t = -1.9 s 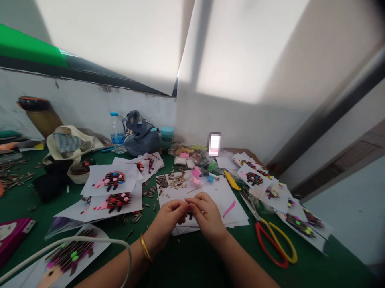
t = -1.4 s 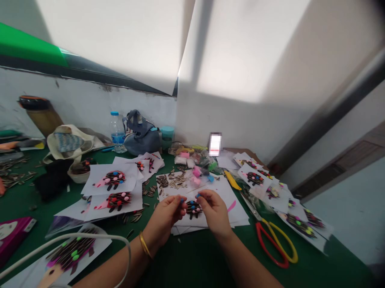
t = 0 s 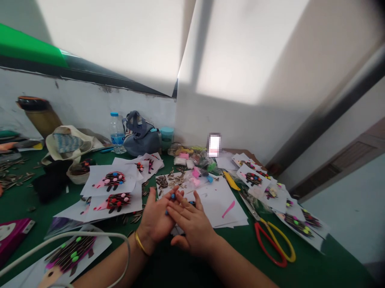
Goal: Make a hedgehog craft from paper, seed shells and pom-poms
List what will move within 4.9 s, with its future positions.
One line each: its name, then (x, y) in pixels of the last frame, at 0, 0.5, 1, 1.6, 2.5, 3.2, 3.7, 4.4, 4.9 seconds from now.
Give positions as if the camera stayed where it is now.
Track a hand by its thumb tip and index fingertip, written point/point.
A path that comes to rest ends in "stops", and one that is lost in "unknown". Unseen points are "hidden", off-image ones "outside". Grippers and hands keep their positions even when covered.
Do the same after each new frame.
small blue clay ball: (167, 214) (164, 216) (162, 219) (173, 212) (189, 203) (199, 195) (202, 199) (200, 205) (199, 204)
left hand: (157, 187)/(178, 187) (161, 188)/(180, 189) (160, 188)/(180, 189) (161, 189)/(180, 190) (183, 198)/(186, 202) (181, 196)/(187, 199) (178, 194)/(183, 198) (180, 196)/(183, 200) (180, 196)/(183, 200)
right hand: (167, 253)/(164, 213) (167, 251)/(163, 215) (165, 254)/(160, 220) (168, 240)/(160, 219) (189, 206)/(187, 203) (200, 197)/(199, 192) (204, 201)/(201, 197) (202, 206)/(201, 204) (200, 206)/(201, 204)

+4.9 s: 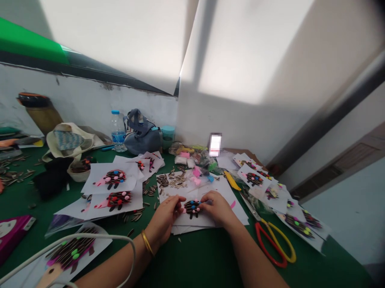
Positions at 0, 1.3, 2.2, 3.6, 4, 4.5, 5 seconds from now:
left hand: (181, 195)/(184, 199) (182, 196)/(184, 200) (189, 199)/(190, 199) (191, 201)/(190, 211) (190, 203)/(190, 200) (189, 201)/(192, 208) (189, 201)/(190, 209)
right hand: (201, 205)/(201, 203) (203, 201)/(202, 201) (191, 207)/(188, 205) (190, 208)/(189, 205) (199, 200)/(193, 192) (193, 203)/(189, 200) (196, 201)/(194, 203)

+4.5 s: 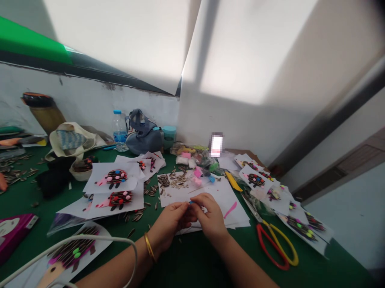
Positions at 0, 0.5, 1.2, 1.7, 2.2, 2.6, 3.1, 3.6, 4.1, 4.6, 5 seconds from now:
small blue clay ball: hidden (194, 203) (191, 204) (186, 210) (188, 206) hidden hidden hidden hidden (205, 208) (205, 212)
blue clay piece: (191, 202) hidden hidden hidden hidden (180, 202) (176, 195) (180, 195) (181, 197) (173, 201) (173, 200)
left hand: (191, 202)/(193, 209) (190, 201)/(191, 209) (189, 199)/(190, 209) (185, 201)/(188, 196) (184, 200)/(185, 199) (176, 193)/(182, 195) (161, 187)/(179, 188) (162, 187)/(184, 187) (166, 187)/(184, 188) (167, 190)/(178, 192) (167, 191)/(178, 193)
right hand: (194, 204)/(190, 201) (197, 202)/(195, 203) (195, 203)/(190, 201) (188, 211)/(187, 209) (194, 206)/(189, 204) (174, 225)/(168, 217) (168, 249)/(166, 210) (171, 236)/(168, 211) (184, 217)/(178, 217) (207, 207)/(206, 206) (208, 214)/(208, 213)

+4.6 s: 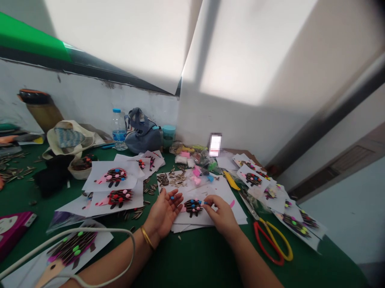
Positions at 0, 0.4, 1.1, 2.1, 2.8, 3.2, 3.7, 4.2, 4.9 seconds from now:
blue clay piece: (172, 199) (172, 199) (173, 200) (175, 202) hidden hidden hidden hidden (174, 208)
left hand: (166, 189)/(177, 190) (167, 189)/(177, 191) (167, 189)/(178, 192) (176, 196)/(178, 192) (192, 206)/(196, 199) (169, 190)/(192, 192) (166, 189)/(195, 191) (161, 187)/(186, 187) (160, 186)/(185, 187)
right hand: (206, 205)/(205, 204) (207, 212)/(207, 211) (204, 214)/(204, 212) (206, 211)/(203, 208) (183, 223)/(186, 195) (168, 253)/(171, 203) (174, 247)/(176, 200) (172, 258)/(171, 208) (171, 253)/(172, 206)

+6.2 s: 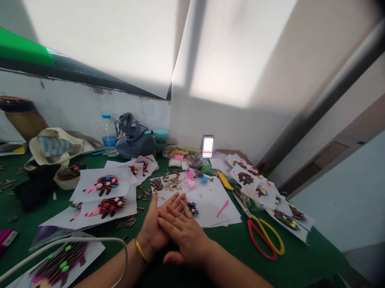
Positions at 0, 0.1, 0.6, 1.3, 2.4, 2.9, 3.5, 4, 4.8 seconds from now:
blue clay piece: hidden hidden hidden hidden (198, 195) (199, 199) (192, 205) (195, 204) hidden
left hand: (155, 191)/(176, 191) (155, 191)/(176, 191) (154, 191)/(175, 190) (155, 191)/(176, 191) (176, 208)/(181, 208) (178, 219)/(182, 204) (179, 221)/(184, 211) (178, 222)/(183, 212) (184, 206)/(184, 214)
right hand: (163, 263)/(161, 218) (164, 257)/(163, 216) (163, 260)/(161, 219) (164, 252)/(160, 222) (200, 197)/(198, 195) (202, 200)/(200, 199) (195, 204)/(193, 203) (196, 205)/(194, 204) (186, 210)/(181, 209)

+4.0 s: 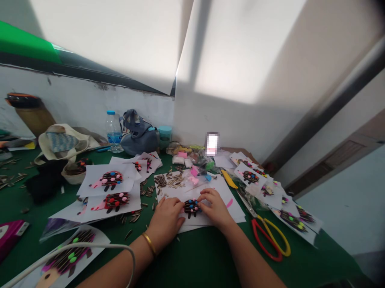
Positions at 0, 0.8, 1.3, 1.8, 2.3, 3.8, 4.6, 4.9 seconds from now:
blue clay piece: (198, 202) hidden hidden hidden hidden (194, 209) (200, 202) (195, 196)
left hand: (182, 219)/(186, 209) (188, 203)/(187, 211) (190, 204)/(187, 217) (190, 205)/(187, 215) (191, 208)/(187, 213) (193, 205)/(194, 215) (193, 204)/(192, 201) (188, 196)/(190, 191)
right hand: (200, 203)/(197, 201) (189, 207)/(185, 206) (189, 209)/(185, 206) (190, 208)/(187, 207) (192, 210)/(189, 209) (195, 212)/(189, 204) (204, 202)/(199, 197) (199, 198)/(195, 195)

